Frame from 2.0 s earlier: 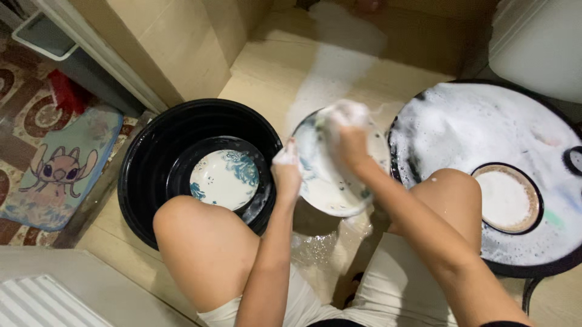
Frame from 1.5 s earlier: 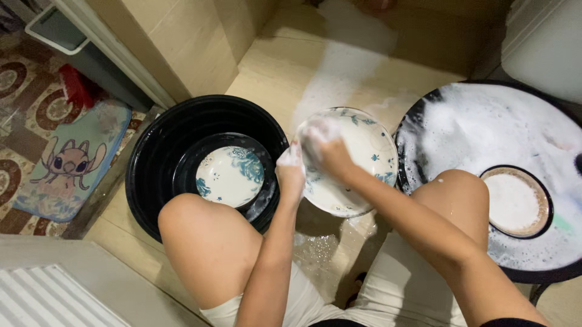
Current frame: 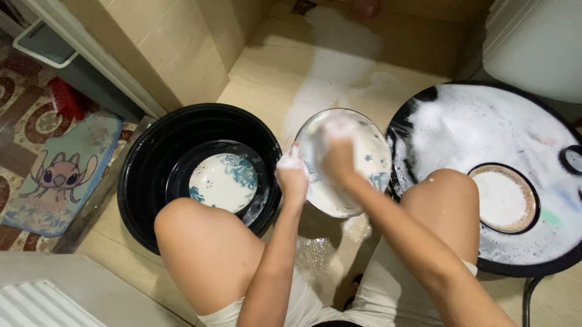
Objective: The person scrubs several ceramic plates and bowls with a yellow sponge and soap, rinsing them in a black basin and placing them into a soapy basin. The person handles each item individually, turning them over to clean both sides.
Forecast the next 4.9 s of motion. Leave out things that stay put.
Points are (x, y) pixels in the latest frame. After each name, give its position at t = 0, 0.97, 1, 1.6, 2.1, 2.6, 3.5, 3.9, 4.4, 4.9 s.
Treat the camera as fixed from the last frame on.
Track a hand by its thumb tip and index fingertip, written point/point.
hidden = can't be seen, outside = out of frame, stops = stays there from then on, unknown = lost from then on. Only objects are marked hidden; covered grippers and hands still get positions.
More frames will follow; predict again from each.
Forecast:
large white plate with blue flowers: (343, 163) (339, 162) (335, 160) (342, 159) (324, 148) (309, 131) (348, 131) (343, 147) (345, 150) (335, 148)
yellow and green sponge: (327, 129) (313, 153) (311, 160) (311, 145) (354, 122) (357, 147) (339, 162) (389, 88) (387, 92) (385, 111)
left hand: (295, 149)/(297, 146) (295, 149)/(296, 146) (292, 148)/(293, 145) (293, 145)/(292, 144) (281, 143)/(285, 145) (263, 141)/(271, 141) (329, 170)/(334, 167) (339, 176)/(347, 175) (333, 175)/(342, 176) (331, 169)/(339, 168)
right hand: (328, 147)/(324, 136) (314, 160)/(315, 151) (309, 169)/(310, 159) (306, 136)/(305, 128) (338, 137)/(339, 128) (360, 157)/(352, 143) (319, 180)/(321, 172) (385, 73)/(375, 94) (389, 86)/(381, 98) (380, 96)/(375, 105)

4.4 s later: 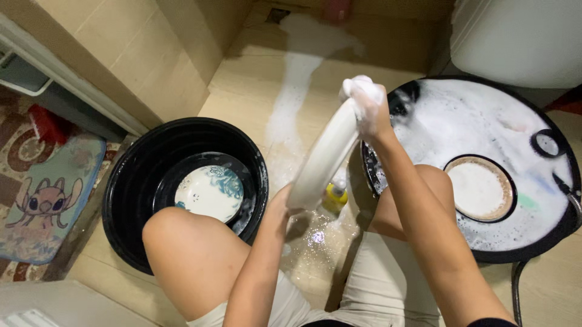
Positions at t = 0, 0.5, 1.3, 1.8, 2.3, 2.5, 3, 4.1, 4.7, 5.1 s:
large white plate with blue flowers: (324, 154) (314, 153) (317, 161) (320, 163) (327, 154) (332, 154) (338, 151) (309, 140) (318, 152) (329, 145)
yellow and green sponge: (356, 96) (356, 115) (351, 112) (349, 105) (357, 98) hidden hidden hidden (348, 104) (384, 116)
left hand: (315, 180)/(323, 180) (311, 174)/(320, 173) (316, 182)/(323, 180) (318, 184)/(324, 182) (319, 179)/(320, 176) (321, 172)/(320, 168) (308, 161)/(305, 158) (295, 157)/(294, 155) (285, 152)/(283, 158) (283, 150)/(284, 154)
right hand: (356, 91)/(350, 103) (351, 100)/(347, 109) (352, 96)/(342, 108) (350, 99)/(346, 113) (358, 87)/(353, 104) (346, 115)/(331, 119) (351, 126)/(333, 128) (319, 156)/(304, 151) (352, 107)/(331, 99) (353, 132)/(327, 129)

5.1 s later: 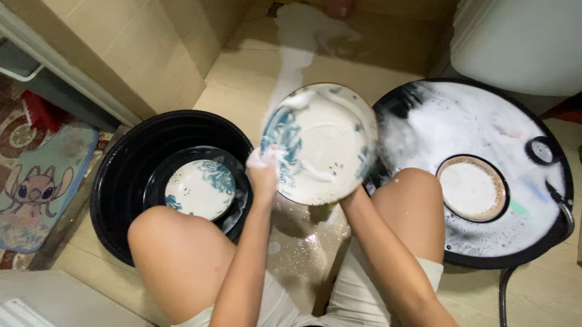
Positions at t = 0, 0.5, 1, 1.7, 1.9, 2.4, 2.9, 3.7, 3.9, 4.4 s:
large white plate with blue flowers: (319, 144) (340, 122) (382, 115) (403, 131) (407, 132) hidden hidden hidden hidden hidden
white plate with teal floral pattern: (200, 190) (200, 190) (200, 190) (200, 190) (200, 190) (200, 190) (200, 189) (206, 180) (202, 168) (234, 159)
yellow and green sponge: (380, 116) (421, 120) (487, 116) (457, 117) (449, 115) (362, 126) (285, 153) (281, 160) (288, 155) (290, 157)
left hand: (272, 148)/(274, 151) (304, 119)/(298, 106) (357, 112)/(354, 98) (400, 142)/(397, 142) (393, 137)/(393, 138) (241, 145)/(240, 138) (194, 219)/(184, 222) (203, 200)/(200, 198) (187, 186)/(180, 185) (200, 169)/(204, 170)
right hand: (343, 131)/(317, 128) (388, 126)/(393, 113) (442, 121)/(455, 114) (422, 123)/(426, 116) (416, 120)/(421, 114) (351, 122)/(350, 118) (293, 150)/(293, 146) (290, 156)/(292, 151) (295, 154)/(297, 150) (294, 157)/(311, 135)

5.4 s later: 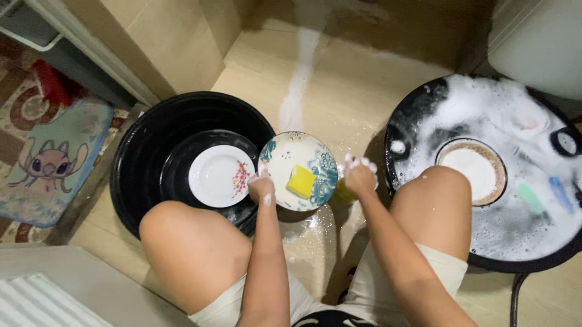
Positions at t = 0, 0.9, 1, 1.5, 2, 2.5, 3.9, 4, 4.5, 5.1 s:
white plate with teal floral pattern: (298, 171) (302, 156) (304, 155) (311, 153) (312, 151) (317, 153) (337, 162) (336, 161) (316, 153) (324, 161)
yellow and green sponge: (301, 181) (301, 181) (301, 181) (303, 170) (301, 165) (324, 149) (310, 139) (304, 139) (345, 175) (297, 171)
left hand: (264, 163)/(265, 174) (260, 160)/(265, 167) (262, 157)/(265, 170) (267, 152)/(280, 162) (267, 147)/(281, 158) (272, 147)/(284, 161) (286, 149)/(297, 167) (286, 149)/(296, 166) (270, 148)/(280, 158) (280, 151)/(285, 154)
right hand: (346, 162)/(352, 158) (393, 110)/(396, 128) (351, 121)/(360, 131) (296, 166)/(303, 157) (299, 175)/(294, 151) (316, 156)/(319, 131) (300, 144)/(301, 136) (301, 146)/(301, 134) (345, 186)/(347, 182) (291, 177)/(292, 161)

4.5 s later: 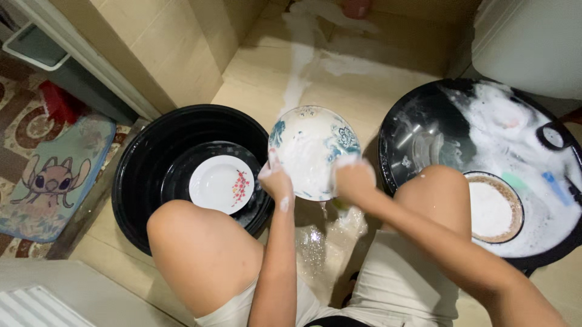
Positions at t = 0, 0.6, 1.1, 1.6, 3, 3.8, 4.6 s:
white plate with teal floral pattern: (315, 153) (324, 159) (327, 159) (336, 165) (333, 162) (326, 154) (341, 163)
yellow and green sponge: (344, 171) (299, 166) (298, 155) (319, 123) (302, 163) (325, 163) (316, 143)
left hand: (270, 150)/(280, 160) (280, 152)/(285, 156) (283, 155)/(287, 156) (290, 150)/(294, 159) (286, 155)/(294, 155) (280, 150)/(288, 155) (298, 150)/(303, 151)
right hand: (344, 185)/(346, 181) (292, 177)/(292, 162) (295, 168)/(300, 156) (321, 144)/(319, 133) (294, 171)/(299, 161) (326, 172)/(321, 159) (317, 153)/(312, 144)

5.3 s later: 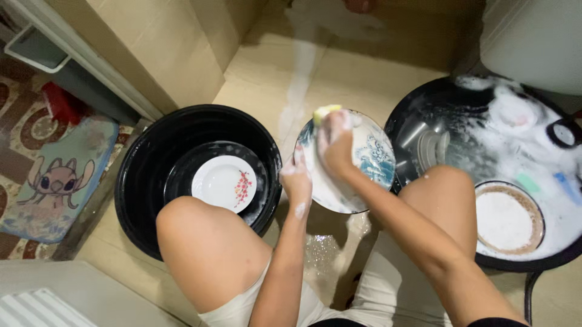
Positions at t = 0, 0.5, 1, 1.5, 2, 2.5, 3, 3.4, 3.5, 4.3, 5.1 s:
white plate with teal floral pattern: (345, 162) (316, 148) (319, 148) (318, 150) (328, 136) (343, 127) (341, 153) (344, 147) (343, 150) (339, 152) (329, 149)
yellow and green sponge: (327, 118) (351, 163) (323, 183) (318, 181) (360, 161) (347, 166) (377, 103) (379, 90) (376, 91) hidden hidden
left hand: (297, 149)/(301, 152) (276, 147)/(283, 148) (277, 146)/(284, 149) (272, 145)/(282, 147) (306, 165)/(299, 153) (332, 174)/(337, 172) (334, 174)/(346, 177) (326, 170)/(339, 171) (326, 171)/(339, 172) (326, 174)/(337, 169) (317, 168)/(329, 169)
right hand: (316, 136)/(317, 132) (353, 177)/(358, 160) (331, 181)/(325, 171) (317, 189)/(312, 178) (353, 171)/(359, 163) (326, 178)/(329, 174) (369, 82)/(361, 99) (375, 82)/(372, 97) (375, 78)/(374, 97) (369, 102)/(355, 113) (372, 105)/(353, 107)

